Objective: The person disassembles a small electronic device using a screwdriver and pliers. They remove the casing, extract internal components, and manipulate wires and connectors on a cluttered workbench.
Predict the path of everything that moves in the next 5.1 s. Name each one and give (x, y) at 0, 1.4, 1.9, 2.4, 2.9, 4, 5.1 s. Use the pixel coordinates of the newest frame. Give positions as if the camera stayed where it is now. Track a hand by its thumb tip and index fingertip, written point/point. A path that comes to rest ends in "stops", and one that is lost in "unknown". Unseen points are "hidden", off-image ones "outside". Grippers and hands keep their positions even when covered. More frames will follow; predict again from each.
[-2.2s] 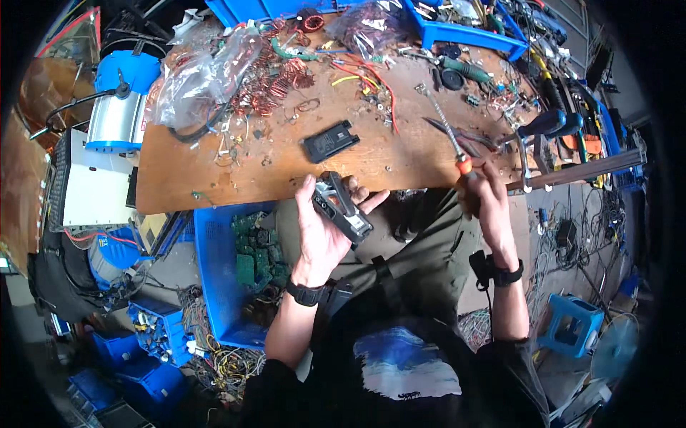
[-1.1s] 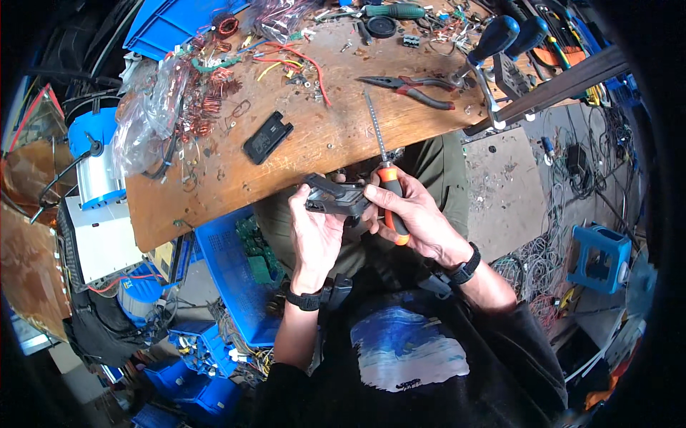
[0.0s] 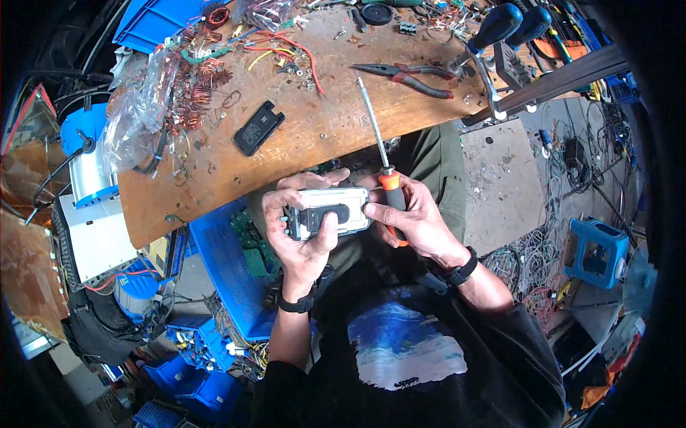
black and silver walkie-talkie body: (327, 212) (324, 207) (326, 207) (336, 177) (322, 122) stops
orange and black screwdriver: (387, 169) (395, 168) (394, 170) (407, 149) (417, 166) (345, 205) (378, 135)
left hand: (342, 217)/(301, 197) (295, 208)/(292, 170) (279, 195)/(301, 170) (315, 169)/(309, 152) (305, 122)/(281, 115) (351, 204)/(365, 195) (319, 198)/(310, 178)
right hand: (368, 210)/(363, 189) (367, 216)/(363, 192) (366, 217)/(365, 195) (375, 183)/(376, 170) (413, 174)/(400, 181) (367, 221)/(348, 211) (396, 154)/(389, 119)

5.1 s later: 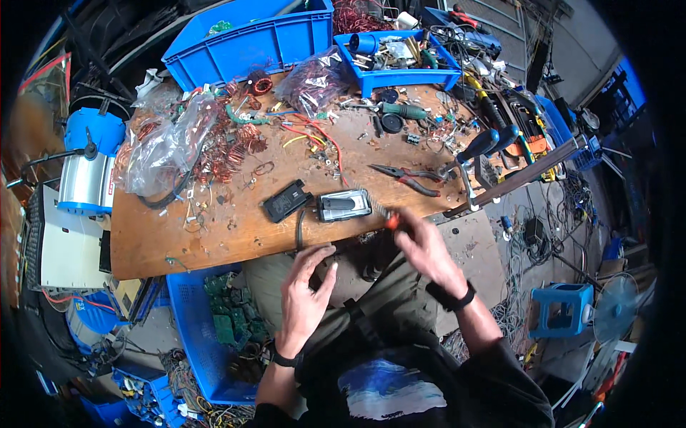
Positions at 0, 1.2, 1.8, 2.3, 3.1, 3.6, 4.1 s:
black and silver walkie-talkie body: (344, 204) (351, 251) (338, 260) (325, 266) (328, 267) (308, 258) (326, 256)
orange and black screwdriver: (391, 220) (395, 145) stops
red and gray needle-nose pliers: (405, 177) (404, 207) (385, 246) (390, 281) (389, 287) (404, 268) (380, 257)
left hand: (337, 266)/(332, 248) (350, 268)/(335, 249) (309, 244)/(319, 241) (304, 248)/(305, 243) (318, 251)/(305, 242) (299, 229)/(283, 218) (324, 233)/(309, 226)
right hand: (400, 236)/(395, 210) (395, 236)/(392, 211) (364, 284)/(374, 256) (406, 302)/(395, 269) (405, 307)/(398, 284) (419, 281)/(415, 258) (400, 269)/(401, 253)

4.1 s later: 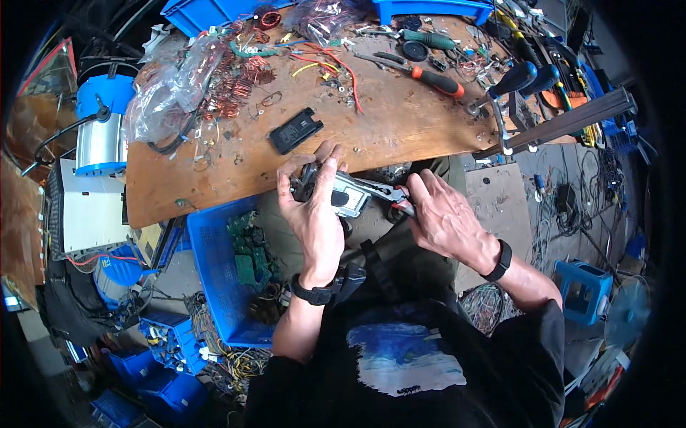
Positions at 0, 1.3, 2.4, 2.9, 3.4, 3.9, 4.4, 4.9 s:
black and silver walkie-talkie body: (332, 192) (361, 196) (366, 194) (367, 204) (369, 207) (370, 217) (381, 249) (364, 198)
red and gray needle-nose pliers: (397, 196) (415, 177) (436, 187) (441, 194) (432, 191) (430, 208) (437, 214) (445, 215)
left hand: (329, 164)/(311, 157) (356, 172)/(347, 158) (394, 198)/(386, 180) (388, 215)/(373, 197) (390, 213)/(377, 201) (392, 225)/(376, 209) (381, 270)/(379, 233) (332, 182)/(360, 166)
right hand: (417, 213)/(419, 193) (386, 201)/(386, 190) (407, 204)/(404, 194) (451, 199)/(450, 178) (444, 196)/(445, 178) (436, 219)/(444, 202) (444, 234)/(441, 216) (449, 260)/(440, 245)

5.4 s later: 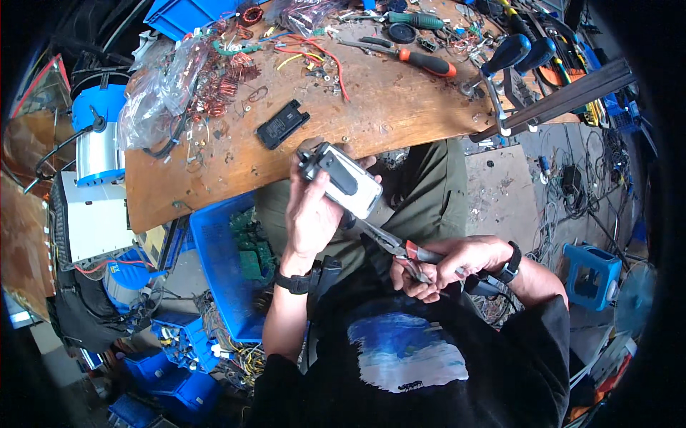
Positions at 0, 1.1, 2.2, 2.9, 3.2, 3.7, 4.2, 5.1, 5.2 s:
black and silver walkie-talkie body: (341, 179) (340, 148) (341, 149) (342, 141) (349, 141) (352, 142) (348, 140) (340, 127) (340, 127)
red and gray needle-nose pliers: (404, 250) (397, 185) (388, 187) (384, 177) (382, 171) (387, 174) (391, 163) stops
left hand: (316, 174)/(323, 142) (330, 162)/(343, 127) (331, 163)/(340, 125) (336, 151)/(341, 118) (342, 147)/(347, 118) (349, 150)/(338, 127) (347, 146)/(331, 129) (334, 130)/(324, 114) (335, 131)/(324, 116)
right hand: (441, 290)/(400, 288) (412, 214)/(397, 221) (411, 206)/(404, 196) (403, 207)/(418, 199) (397, 205)/(411, 192) (408, 195)/(433, 206) (416, 188)/(426, 180) (412, 201)/(407, 192) (411, 203)/(405, 192)

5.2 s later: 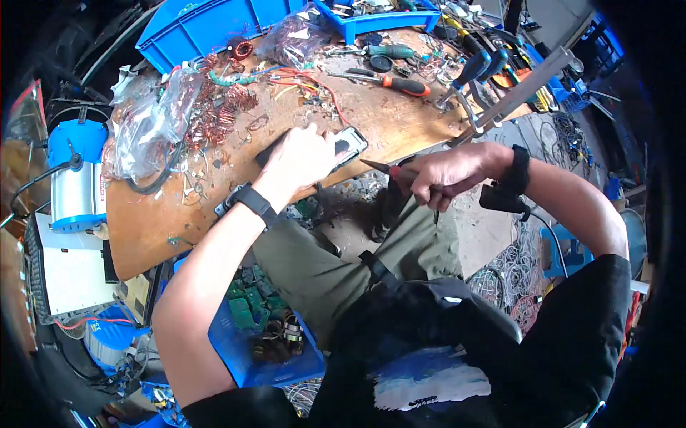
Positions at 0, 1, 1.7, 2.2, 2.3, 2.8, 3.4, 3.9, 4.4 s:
black and silver walkie-talkie body: (338, 149) (340, 154) (339, 151) (339, 143) (322, 141) (325, 134) (350, 147) (374, 166) (354, 157)
red and gray needle-nose pliers: (396, 171) (376, 157) (379, 164) (381, 158) (366, 154) (377, 139) (419, 155) (423, 187) (427, 195)
left hand: (333, 153)/(320, 141) (335, 162)/(325, 146) (338, 158)/(328, 155) (337, 152)/(321, 144) (332, 147)/(313, 138) (325, 139)/(309, 133) (341, 145)/(335, 145) (370, 168)/(353, 161) (360, 161)/(333, 149)
right hand: (419, 200)/(411, 194) (387, 171)/(392, 161) (404, 179)/(404, 172) (400, 169)/(401, 154) (391, 165)/(392, 149) (377, 146)/(386, 130) (430, 165)/(433, 147) (433, 207)/(430, 188) (443, 224)/(426, 205)

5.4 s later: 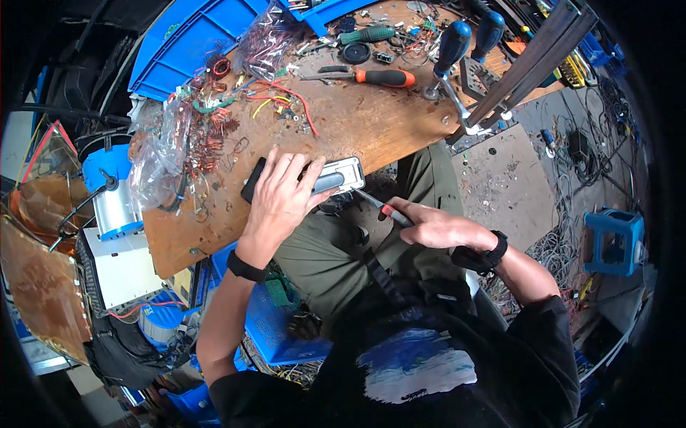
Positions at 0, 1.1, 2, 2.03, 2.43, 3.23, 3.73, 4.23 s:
black and silver walkie-talkie body: (329, 180) (334, 167) (346, 182) (348, 185) (352, 205) (329, 171) (331, 168) (335, 165)
red and gray needle-nose pliers: (387, 210) (391, 201) (400, 181) (398, 178) (390, 185) (398, 199) (386, 178) (378, 175)
left hand: (325, 193)/(320, 159) (332, 181)/(318, 161) (327, 192)/(337, 169) (333, 195)/(339, 172) (345, 206)/(336, 207) (332, 171)/(310, 170) (337, 171)/(315, 169) (340, 165)/(320, 170)
right hand: (403, 235)/(385, 217) (403, 224)/(392, 206) (372, 216)/(382, 203) (364, 206)/(377, 193) (359, 224)/(362, 196) (421, 227)/(409, 190) (412, 195)/(407, 173) (391, 181)/(398, 169)

